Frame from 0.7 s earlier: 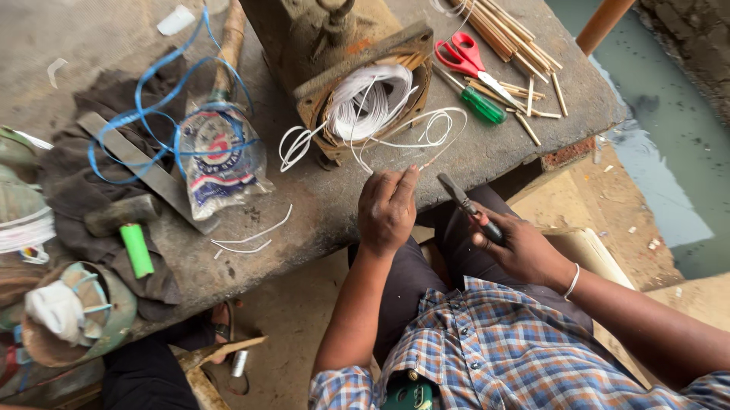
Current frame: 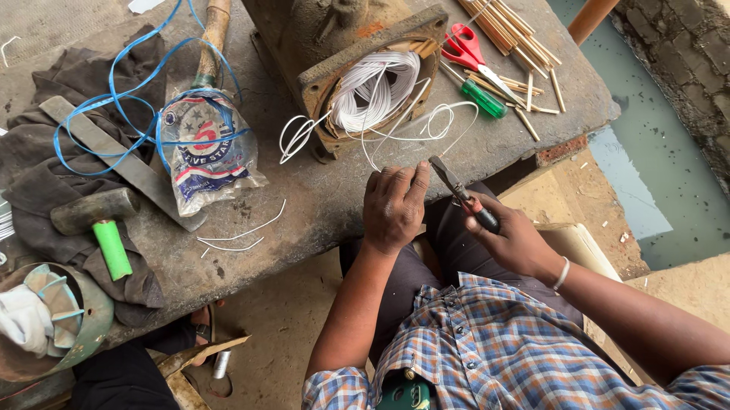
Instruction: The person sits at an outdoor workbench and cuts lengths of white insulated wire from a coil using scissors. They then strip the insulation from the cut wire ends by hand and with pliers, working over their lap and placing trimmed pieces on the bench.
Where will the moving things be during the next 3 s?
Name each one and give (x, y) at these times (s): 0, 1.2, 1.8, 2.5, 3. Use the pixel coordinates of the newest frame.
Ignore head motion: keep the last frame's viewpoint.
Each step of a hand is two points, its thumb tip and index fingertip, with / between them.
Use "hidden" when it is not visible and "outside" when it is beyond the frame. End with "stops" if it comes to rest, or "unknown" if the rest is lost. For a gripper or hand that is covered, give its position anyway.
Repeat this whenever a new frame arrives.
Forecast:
metal pliers: (465, 198) (436, 152) (433, 152) (436, 152) (459, 180)
white insulated wire lead: (473, 110) (454, 106) (452, 101) (459, 102) (474, 109)
left hand: (421, 184)/(425, 162) (400, 182)/(402, 168) (393, 179)/(396, 166) (399, 182)/(401, 171) (418, 180)/(415, 170)
right hand: (466, 223)/(468, 200) (437, 160)/(421, 115) (430, 158)/(429, 122) (430, 170)/(416, 125) (460, 211)/(454, 154)

